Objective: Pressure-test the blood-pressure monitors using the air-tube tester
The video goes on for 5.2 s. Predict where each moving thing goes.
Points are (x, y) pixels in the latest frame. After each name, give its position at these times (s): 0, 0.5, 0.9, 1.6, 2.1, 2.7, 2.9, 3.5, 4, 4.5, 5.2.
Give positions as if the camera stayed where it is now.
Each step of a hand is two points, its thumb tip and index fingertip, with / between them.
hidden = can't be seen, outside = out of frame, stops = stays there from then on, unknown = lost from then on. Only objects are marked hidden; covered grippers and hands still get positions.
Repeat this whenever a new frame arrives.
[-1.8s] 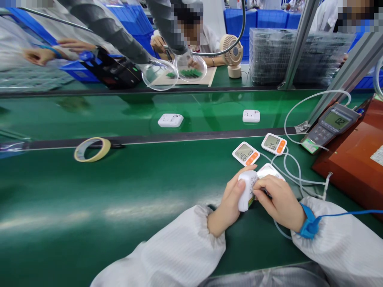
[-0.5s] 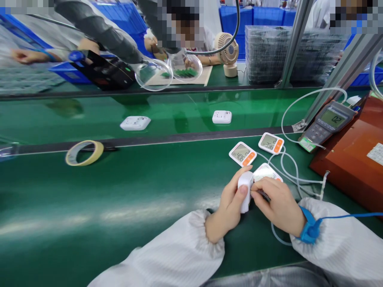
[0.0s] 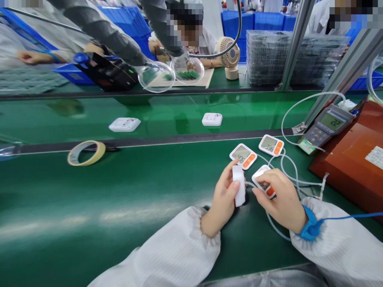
white and orange blood-pressure monitor: (239, 185) (243, 183) (251, 178) (251, 176) (252, 176) (252, 176) (252, 176) (251, 176) (251, 176) (248, 179) (240, 201)
left hand: (237, 180)/(240, 160) (239, 172)/(241, 166) (252, 187)/(249, 161) (256, 188)/(249, 161) (256, 189)/(249, 162) (256, 189)/(249, 162) (257, 188)/(250, 162) (256, 189)/(250, 161) (256, 190)/(250, 161) (236, 181)/(245, 163) (224, 154)/(230, 158)
right hand: (256, 188)/(254, 186) (250, 193)/(251, 165) (257, 191)/(254, 163) (257, 181)/(256, 160) (258, 181)/(257, 160) (258, 180)/(256, 161) (258, 181)/(256, 161) (258, 181)/(256, 161) (258, 181)/(256, 161) (254, 186)/(252, 162) (247, 203)/(242, 189)

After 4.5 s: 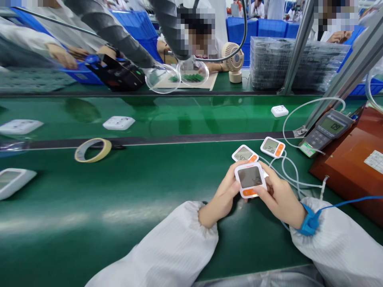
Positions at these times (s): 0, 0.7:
white and orange blood-pressure monitor: (251, 179) (242, 201)
left hand: (239, 180)/(248, 164) (227, 154)/(232, 159)
right hand: (256, 186)/(254, 163) (249, 203)/(244, 189)

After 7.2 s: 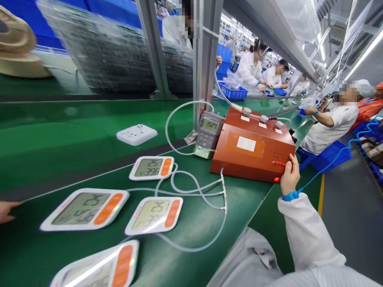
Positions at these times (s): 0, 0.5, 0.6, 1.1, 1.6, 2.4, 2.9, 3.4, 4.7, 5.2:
white and orange blood-pressure monitor: (87, 209) (87, 209) (87, 209) (87, 209) (87, 209) (72, 215) (53, 222) (26, 218) hidden outside
white and orange blood-pressure monitor: (152, 167) (152, 167) (152, 167) (152, 167) (152, 167) (152, 167) (155, 169) (157, 170) (78, 201) (24, 219)
white and orange blood-pressure monitor: (154, 215) (154, 215) (154, 215) (154, 215) (154, 215) (154, 215) (154, 215) (154, 215) (154, 215) (156, 224)
right hand: (290, 163)/(290, 155) (291, 163)/(290, 155) (293, 164)/(291, 156) (290, 164)/(292, 157) (271, 164)/(278, 151) (59, 217)/(71, 199) (110, 196)/(108, 203) (145, 175)/(146, 160) (129, 164)/(116, 143) (158, 229)/(132, 220)

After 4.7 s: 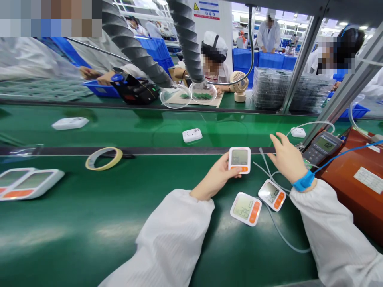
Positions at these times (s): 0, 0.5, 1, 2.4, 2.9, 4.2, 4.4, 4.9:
white and orange blood-pressure monitor: (246, 209) (246, 209) (246, 209) (247, 197) (240, 171) (193, 157) (194, 157) (199, 160)
white and orange blood-pressure monitor: hidden (241, 162) (241, 162) (241, 162) hidden (228, 161) (228, 158) (239, 129)
white and orange blood-pressure monitor: (239, 159) (222, 157) (221, 161) stops
white and orange blood-pressure monitor: (272, 195) (272, 196) (255, 173) (209, 160) (208, 161) hidden hidden hidden
left hand: (245, 168)/(242, 154) (224, 161)/(222, 154) (257, 183)/(257, 166) (215, 154)/(212, 156) (240, 177)/(246, 167) (192, 150)/(195, 149) (197, 149)/(200, 149) (198, 147)/(203, 149)
right hand: (271, 152)/(269, 138) (270, 199)/(259, 184) (250, 167)/(255, 169) (243, 198)/(246, 187) (249, 170)/(239, 167) (229, 177)/(229, 155) (228, 168)/(226, 154) (243, 133)/(240, 127)

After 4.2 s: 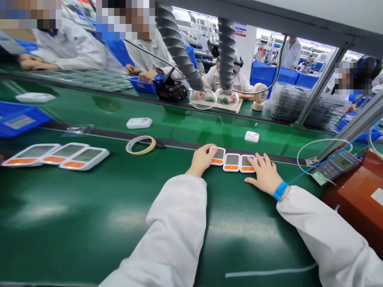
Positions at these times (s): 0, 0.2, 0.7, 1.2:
white and orange blood-pressure monitor: (248, 163) (247, 161) (258, 136) (253, 132)
right hand: (247, 179)/(249, 158) (246, 170)/(245, 157) (261, 140)/(259, 134) (250, 139)/(256, 131)

